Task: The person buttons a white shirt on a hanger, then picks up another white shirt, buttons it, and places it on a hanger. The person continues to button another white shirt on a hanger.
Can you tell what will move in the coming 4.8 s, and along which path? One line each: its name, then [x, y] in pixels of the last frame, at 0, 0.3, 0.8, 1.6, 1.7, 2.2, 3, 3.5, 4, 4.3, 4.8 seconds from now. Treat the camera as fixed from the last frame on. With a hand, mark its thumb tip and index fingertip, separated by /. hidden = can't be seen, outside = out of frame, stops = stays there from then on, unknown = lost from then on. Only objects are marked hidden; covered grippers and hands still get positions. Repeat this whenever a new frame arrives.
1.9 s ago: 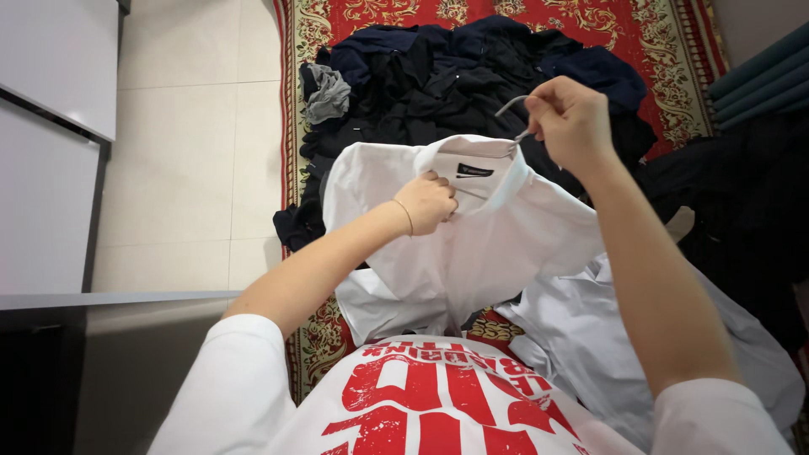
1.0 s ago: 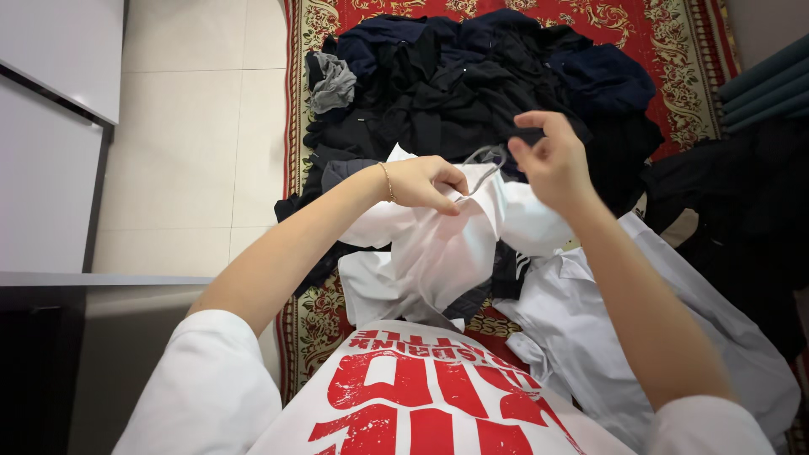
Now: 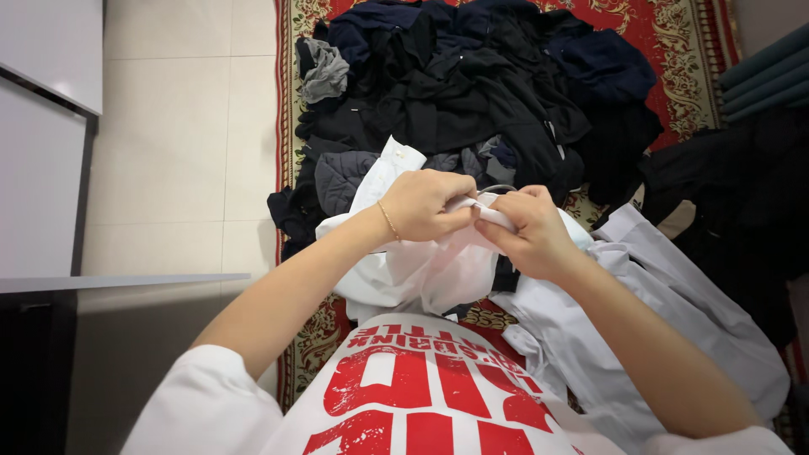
white button-up shirt: [442, 265] [450, 268] [446, 276] [452, 284] [453, 285] [453, 290] [455, 286] [437, 283] [435, 294] [437, 288] [463, 224]
gray clothes hanger: [487, 192] hidden hidden hidden hidden hidden hidden [462, 265] [487, 279] [492, 237] [507, 111]
left hand: [475, 213]/[467, 205] [478, 226]/[475, 215] [481, 229]/[480, 220] [485, 243]/[474, 229] [484, 244]/[478, 232] [472, 244]/[469, 235] [466, 257]/[454, 240] [430, 246]/[435, 240] [478, 296]/[485, 289] [489, 265]/[481, 262] [569, 58]/[514, 55]
right hand: [482, 229]/[486, 227] [495, 236]/[507, 224] [498, 237]/[504, 220] [508, 245]/[516, 246] [506, 246]/[514, 246] [493, 254]/[501, 243] [492, 262]/[501, 256] [489, 297]/[484, 290] [493, 302]/[481, 302] [489, 297]/[485, 291] [563, 174]/[589, 122]

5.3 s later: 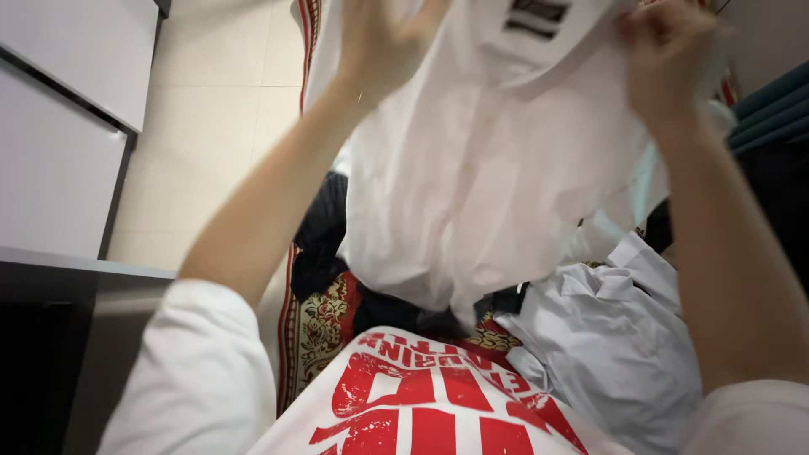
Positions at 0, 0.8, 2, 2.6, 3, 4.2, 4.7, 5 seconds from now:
white button-up shirt: [474, 164] [443, 185] [444, 164] [438, 201] [461, 198] [407, 248] [403, 261] [404, 264]
gray clothes hanger: [531, 53] [488, 105] hidden [520, 147] [535, 79] hidden hidden hidden
left hand: [415, 23]/[397, 13] [437, 225]/[415, 215] [389, 279]/[394, 296] [363, 219]/[331, 192] [321, 302]/[313, 292] [389, 332]/[390, 317] [386, 320]/[389, 320] [393, 297]/[392, 292]
right hand: [632, 29]/[624, 34] [616, 71]/[615, 73] [642, 80]/[644, 94] [653, 109]/[651, 119] [627, 52]/[628, 62] [401, 303]/[403, 294] [393, 290]/[403, 289] [404, 295]/[406, 294]

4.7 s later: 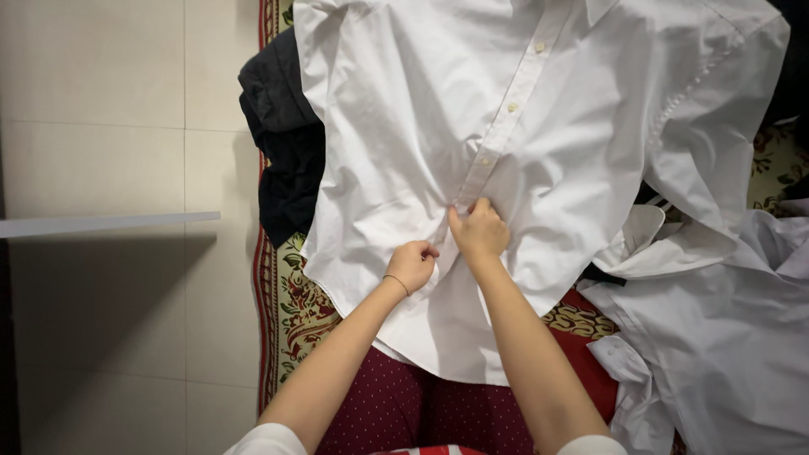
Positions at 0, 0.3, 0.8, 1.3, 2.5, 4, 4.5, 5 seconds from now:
white button-up shirt: [483, 158] [483, 165] [494, 170] [503, 170] [513, 178] [519, 158] [511, 162] [498, 159]
left hand: [431, 254]/[436, 252] [450, 220]/[451, 210] [463, 212]/[462, 212] [470, 233]/[472, 236] [478, 230]/[475, 238] [477, 205]/[487, 211] [479, 231]/[474, 227] [476, 335]/[477, 327]
right hand: [454, 208]/[472, 210] [472, 224]/[475, 219] [477, 229]/[475, 226] [485, 245]/[483, 240] [485, 237]/[483, 237] [490, 223]/[496, 221] [493, 219]/[486, 228] [467, 269]/[497, 250]

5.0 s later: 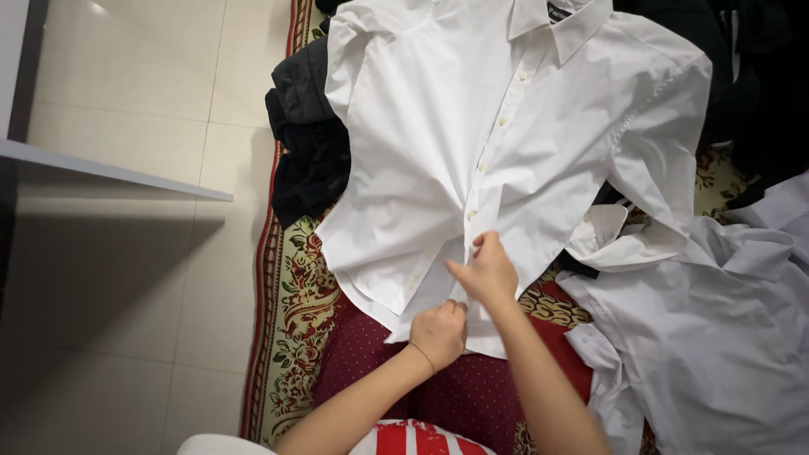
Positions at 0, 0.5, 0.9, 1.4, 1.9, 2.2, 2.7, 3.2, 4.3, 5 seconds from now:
left hand: [461, 322]/[462, 315] [449, 238]/[446, 229] [461, 238]/[456, 238] [446, 257]/[443, 256] [448, 256]/[445, 258] [447, 257]/[445, 258] [446, 258]/[446, 260] [448, 264]/[447, 261] [445, 251]/[446, 264] [450, 250]/[451, 259]
right hand: [453, 262]/[480, 246] [491, 260]/[488, 258] [485, 265]/[484, 265] [458, 256]/[453, 256] [459, 258]/[454, 258] [461, 260]/[452, 256] [460, 262]/[451, 258] [459, 266]/[455, 264] [447, 267]/[454, 267] [456, 260]/[457, 261]

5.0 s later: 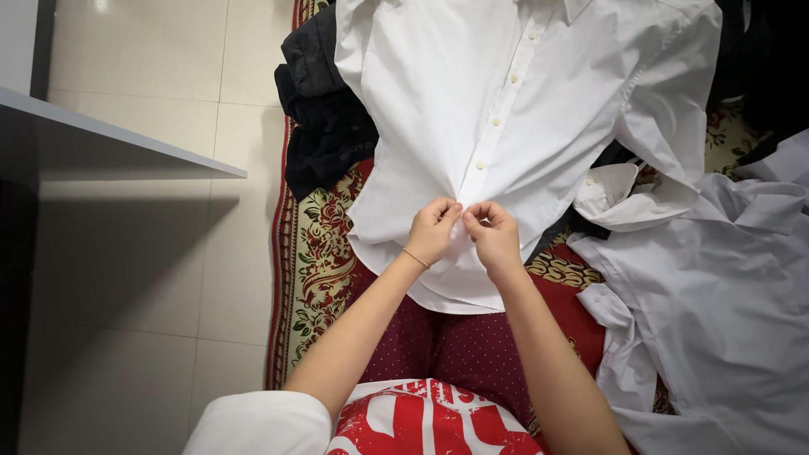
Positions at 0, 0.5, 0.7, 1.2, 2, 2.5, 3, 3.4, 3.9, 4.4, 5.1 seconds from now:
left hand: [459, 206]/[461, 214] [468, 243]/[458, 222] [470, 281]/[464, 266] [444, 248]/[447, 240] [472, 237]/[471, 233] [446, 259]/[444, 258] [440, 246]/[432, 244] [448, 249]/[450, 242] [448, 248]/[452, 240] [447, 241]/[449, 235] [450, 238]/[448, 235]
right hand: [465, 214]/[466, 215] [480, 201]/[475, 206] [454, 240]/[481, 226] [489, 249]/[483, 250] [481, 260]/[478, 250] [473, 264]/[473, 270] [463, 252]/[459, 253] [464, 254]/[462, 252] [459, 251]/[458, 246] [454, 249]/[454, 244] [476, 244]/[460, 242]

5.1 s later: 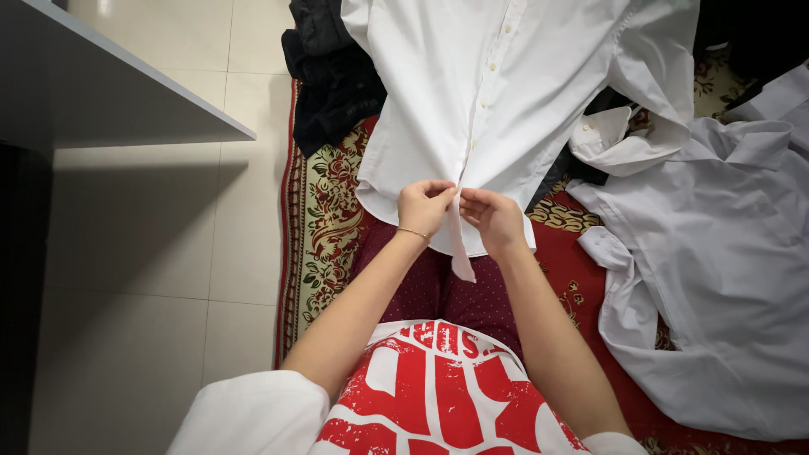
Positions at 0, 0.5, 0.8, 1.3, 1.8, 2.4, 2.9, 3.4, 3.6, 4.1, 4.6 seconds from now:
white button-up shirt: [488, 82] [489, 83] [489, 87] [486, 94] [485, 94] [487, 93] [486, 95] [484, 103] [481, 106] stops
left hand: [452, 189]/[451, 188] [455, 194]/[454, 198] [454, 190]/[451, 195] [453, 189]/[452, 192] [453, 190]/[454, 190] [454, 186]/[454, 178] [450, 183]/[441, 178] [457, 174]/[446, 167] stops
right hand: [478, 193]/[462, 193] [459, 201]/[460, 200] [457, 200]/[458, 198] [457, 201]/[463, 199] [462, 199]/[468, 199] [467, 194]/[470, 193] [466, 189]/[468, 190] [469, 185]/[463, 187] [471, 184]/[464, 188] [468, 187]/[467, 187] [463, 185]/[460, 188]

